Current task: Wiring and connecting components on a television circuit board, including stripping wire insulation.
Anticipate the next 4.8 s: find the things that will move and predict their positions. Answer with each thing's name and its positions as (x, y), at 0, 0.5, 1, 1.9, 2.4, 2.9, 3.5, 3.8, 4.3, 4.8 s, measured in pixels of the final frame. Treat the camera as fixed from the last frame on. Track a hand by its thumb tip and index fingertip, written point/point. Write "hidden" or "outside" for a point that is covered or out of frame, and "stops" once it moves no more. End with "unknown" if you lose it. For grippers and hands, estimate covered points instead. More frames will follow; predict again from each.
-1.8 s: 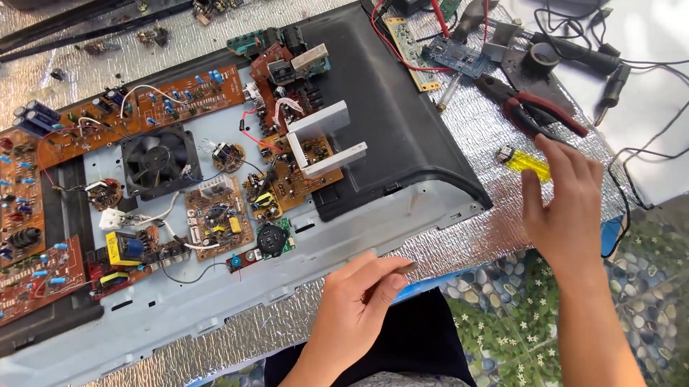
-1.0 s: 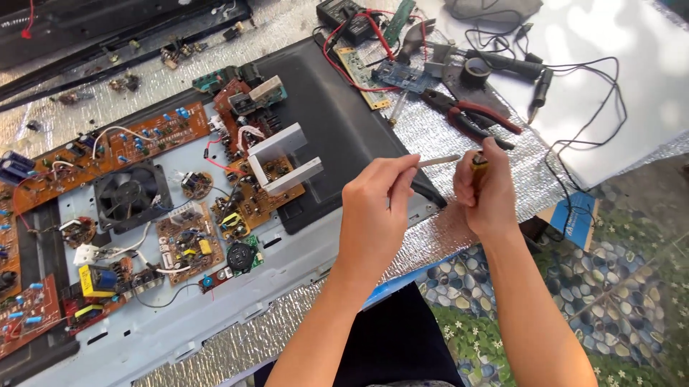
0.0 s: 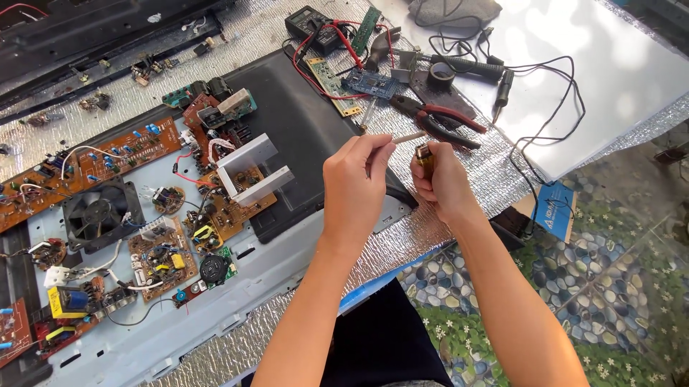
yellow lighter: (425, 160) (428, 162) (429, 165) (433, 160) (432, 163) (435, 158) (437, 180) (437, 180) hidden hidden
translucent hot glue stick: (405, 139) (397, 139) (397, 139) (392, 136) (391, 135) (386, 132) (335, 204) (312, 251) (271, 212) (13, 326)
left hand: (391, 142)/(393, 136) (382, 139)/(382, 135) (378, 135)/(379, 137) (375, 138)/(375, 134) (372, 136)/(372, 132) (370, 137)/(368, 137) (341, 243)/(328, 236) (306, 327)/(276, 321) outside outside
right hand: (431, 139)/(422, 174) (434, 138)/(426, 175) (435, 142)/(428, 177) (436, 140)/(427, 177) (436, 141)/(427, 177) (442, 145)/(433, 159) (364, 234)/(351, 210) (355, 283)/(343, 255) (295, 239)/(281, 219) (38, 330)/(12, 323)

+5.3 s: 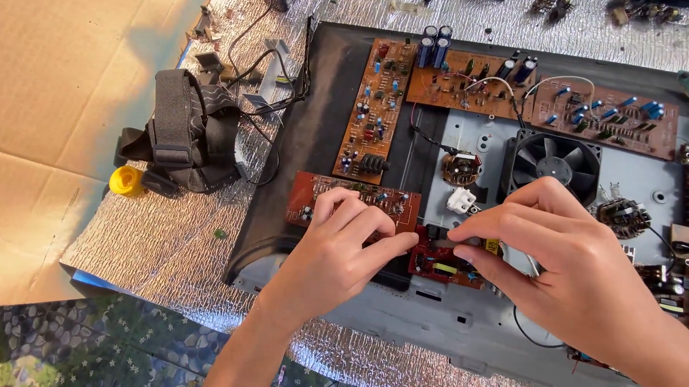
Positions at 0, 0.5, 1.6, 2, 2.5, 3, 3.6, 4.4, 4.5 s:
translucent hot glue stick: (453, 243) (441, 245) (443, 243) (440, 243) (436, 243) (439, 237) (443, 230) (438, 244) (440, 242)
left hand: (398, 251)/(410, 237) (399, 251)/(399, 247) (399, 254)/(406, 246) (400, 255)/(407, 246) (405, 250)/(403, 247) (408, 265)/(416, 254) (429, 278)/(416, 267) (420, 271)/(409, 269) (421, 270)/(410, 268)
right hand: (468, 262)/(459, 242) (455, 264)/(442, 249) (452, 258)/(446, 239) (451, 259)/(442, 239) (452, 257)/(440, 239) (445, 251)/(439, 232) (454, 244)/(448, 227) (446, 259)/(440, 240) (449, 257)/(441, 238)

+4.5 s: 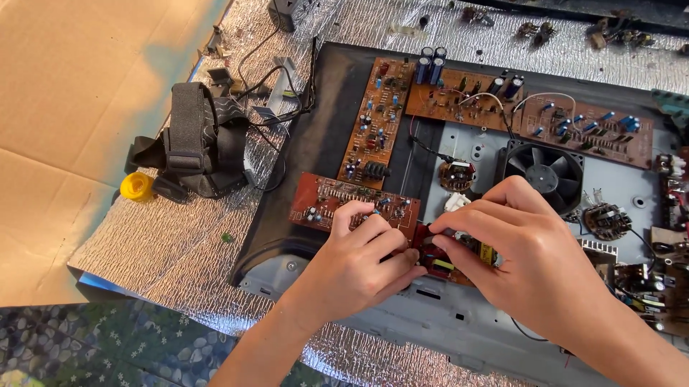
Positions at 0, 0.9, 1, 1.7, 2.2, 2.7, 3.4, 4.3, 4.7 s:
translucent hot glue stick: (436, 236) (437, 235) (434, 236) (436, 236) (435, 233) (434, 240) (437, 241) (443, 228) (451, 224)
right hand: (445, 250)/(437, 232) (441, 248)/(436, 231) (440, 248)/(433, 232) (442, 249)/(434, 230) (440, 246)/(433, 230) (441, 252)/(434, 233) (443, 250)/(437, 233) (447, 240)/(439, 223) (461, 235)/(452, 218)

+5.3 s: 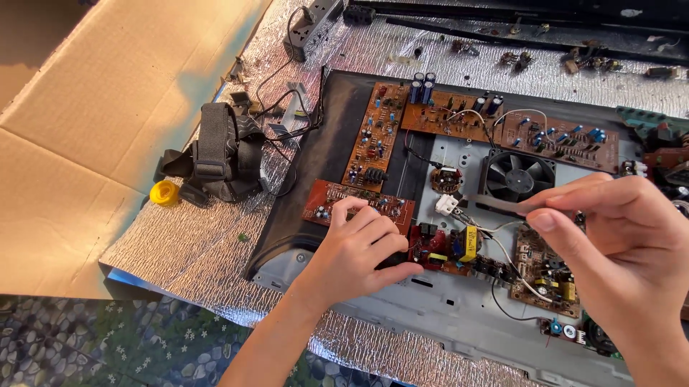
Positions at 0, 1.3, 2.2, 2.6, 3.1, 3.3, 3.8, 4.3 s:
translucent hot glue stick: (508, 205) (582, 206) outside outside outside outside (649, 341) (671, 349)
left hand: (421, 267)/(400, 254) (451, 231)/(450, 220) unknown
right hand: (545, 222)/(569, 208) (612, 241)/(633, 232) outside outside outside outside (646, 369)/(628, 360) (676, 369)/(660, 358)

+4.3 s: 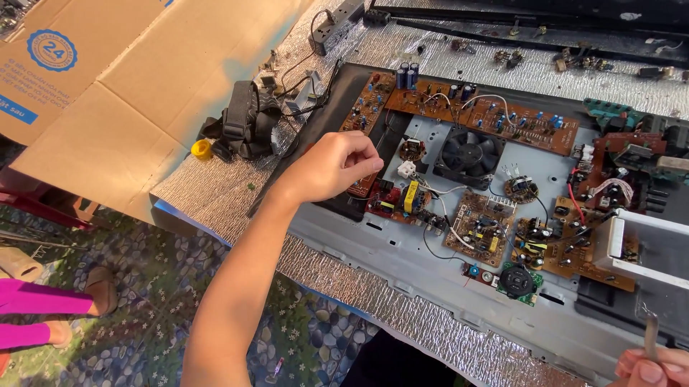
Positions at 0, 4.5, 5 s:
left hand: (378, 165)/(369, 171) (341, 161)/(373, 127) (361, 182)/(387, 204)

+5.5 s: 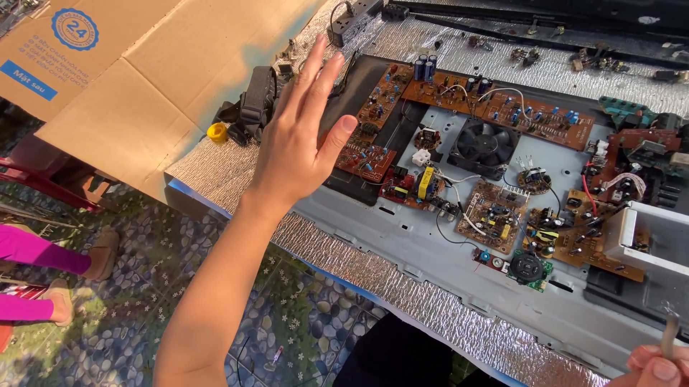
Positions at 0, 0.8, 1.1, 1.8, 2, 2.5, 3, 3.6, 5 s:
translucent hot glue stick: (670, 336) (494, 337) stops
left hand: (354, 115)/(341, 57) outside/(480, 353) outside outside outside outside outside/(367, 365) (168, 378)/(275, 290) outside
right hand: (658, 351)/(677, 356) (500, 351)/(503, 339) outside (495, 381)/(479, 372) (527, 363)/(509, 352) outside/(414, 375) outside (368, 339)/(356, 354) outside/(296, 326)

